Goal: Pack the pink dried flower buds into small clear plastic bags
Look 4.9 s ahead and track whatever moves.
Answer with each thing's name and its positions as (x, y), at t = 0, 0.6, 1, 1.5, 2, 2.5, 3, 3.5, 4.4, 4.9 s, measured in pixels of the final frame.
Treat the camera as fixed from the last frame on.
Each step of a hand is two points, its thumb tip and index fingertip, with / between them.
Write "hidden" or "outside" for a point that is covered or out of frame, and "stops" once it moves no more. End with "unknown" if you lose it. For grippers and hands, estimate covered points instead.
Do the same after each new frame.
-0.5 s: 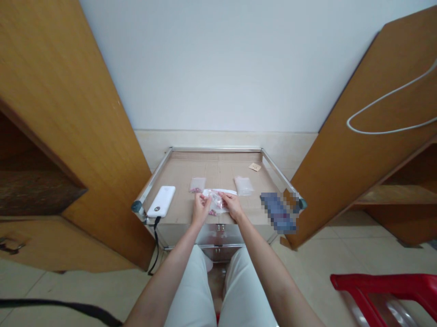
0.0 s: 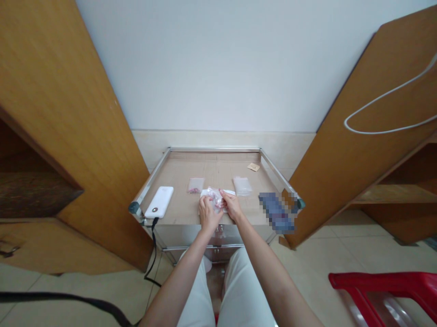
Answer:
small clear plastic bag: (212, 200) (197, 181) (198, 180) (198, 183) stops
small clear plastic bag: hidden hidden hidden hidden hidden hidden (239, 184) (240, 185) (221, 187) (213, 194)
left hand: (219, 208)/(213, 200) (202, 188)/(196, 179) (201, 184)/(195, 177) (202, 185)/(195, 181) (202, 184)/(194, 178) (204, 195)/(206, 200) (202, 195)/(204, 199) (202, 196)/(204, 200) (212, 188)/(207, 182) (203, 192)/(205, 190)
right hand: (221, 192)/(218, 196) (220, 192)/(216, 194) (220, 193)/(216, 198) (219, 193)/(216, 198) (219, 193)/(216, 199) (218, 194)/(215, 199) (235, 184)/(238, 177) (241, 187)/(240, 185) (231, 194)/(227, 189) (224, 190)/(215, 191)

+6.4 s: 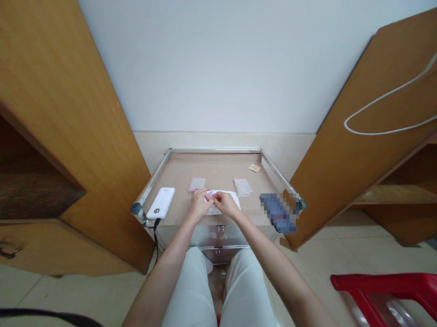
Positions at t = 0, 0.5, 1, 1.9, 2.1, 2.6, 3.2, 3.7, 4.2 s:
left hand: (210, 200)/(210, 202) (208, 197)/(208, 200) (215, 210)/(215, 193) (210, 198)/(205, 189) stops
right hand: (215, 199)/(215, 203) (215, 199)/(210, 198) (211, 207)/(209, 200) (223, 194)/(222, 194) (222, 196)/(221, 197) (219, 200)/(219, 200) (219, 200)/(219, 202) (214, 185)/(214, 187) (224, 193)/(219, 191)

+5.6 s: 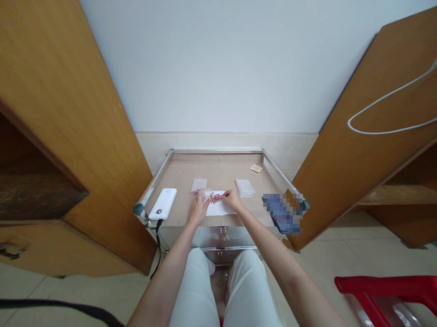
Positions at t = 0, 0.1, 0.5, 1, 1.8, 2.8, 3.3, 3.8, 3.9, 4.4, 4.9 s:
right hand: (224, 197)/(222, 197) (224, 198)/(221, 199) (222, 198)/(222, 199) (212, 185)/(212, 187) (223, 196)/(220, 198) (211, 186)/(211, 190) (222, 197)/(221, 199) (220, 197)/(221, 197) (221, 197)/(221, 198) (220, 189)/(220, 188) (222, 191)/(219, 192)

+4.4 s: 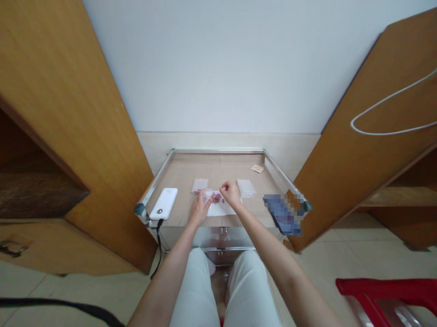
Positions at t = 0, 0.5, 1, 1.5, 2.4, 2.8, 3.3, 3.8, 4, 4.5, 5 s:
small clear plastic bag: (208, 200) (208, 200) (207, 200) (208, 200) (208, 199) (208, 197) (214, 200) (215, 204) (216, 207) stops
left hand: (211, 199)/(205, 189) (210, 199)/(205, 189) (211, 199)/(205, 189) (210, 199)/(205, 189) (210, 199)/(204, 189) (212, 195)/(204, 184) (213, 191)/(209, 188) (212, 194)/(212, 196) (213, 196)/(213, 198) stops
right hand: (221, 189)/(221, 188) (223, 191)/(220, 192) (225, 201)/(224, 201) (224, 199)/(223, 200) (211, 192)/(210, 194) (211, 192)/(211, 195) (221, 189)/(220, 189) (223, 194)/(223, 196) (222, 197)/(222, 201) stops

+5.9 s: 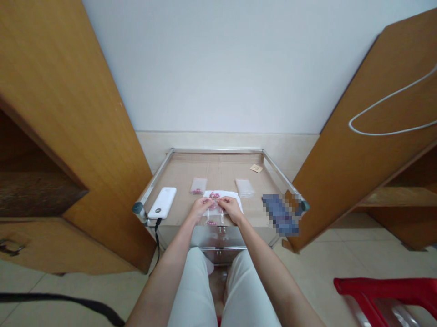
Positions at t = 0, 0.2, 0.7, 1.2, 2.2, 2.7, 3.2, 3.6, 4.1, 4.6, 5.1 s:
small clear plastic bag: (215, 213) (215, 213) (215, 213) (216, 212) (217, 203) (205, 180) (202, 183) stops
left hand: (216, 201)/(214, 203) (216, 201)/(215, 203) (217, 202)/(214, 202) (215, 200)/(214, 200) (213, 199)/(210, 197) (204, 188)/(205, 180) unknown
right hand: (218, 201)/(217, 204) (217, 201)/(216, 204) (217, 202)/(215, 204) (218, 200)/(217, 203) (223, 194)/(221, 197) (224, 193)/(222, 190) (224, 194)/(221, 191) (224, 195)/(221, 191) (223, 195)/(220, 194) (233, 186)/(230, 187) (241, 189)/(245, 187)

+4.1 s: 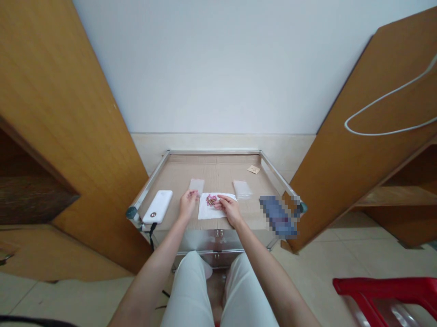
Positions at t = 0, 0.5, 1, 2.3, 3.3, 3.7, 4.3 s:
small clear plastic bag: hidden hidden (239, 187) (214, 192) (210, 206) stops
left hand: (196, 192)/(197, 192) (200, 199)/(201, 202) (200, 199)/(200, 202) (204, 193)/(200, 191) (212, 197)/(211, 201) (209, 198)/(210, 202) (206, 199)/(207, 203)
right hand: (219, 198)/(217, 196) (229, 189)/(227, 189) (238, 191)/(242, 189) (220, 198)/(219, 199) (213, 198)/(212, 204) (211, 200)/(210, 205) (211, 201)/(211, 205)

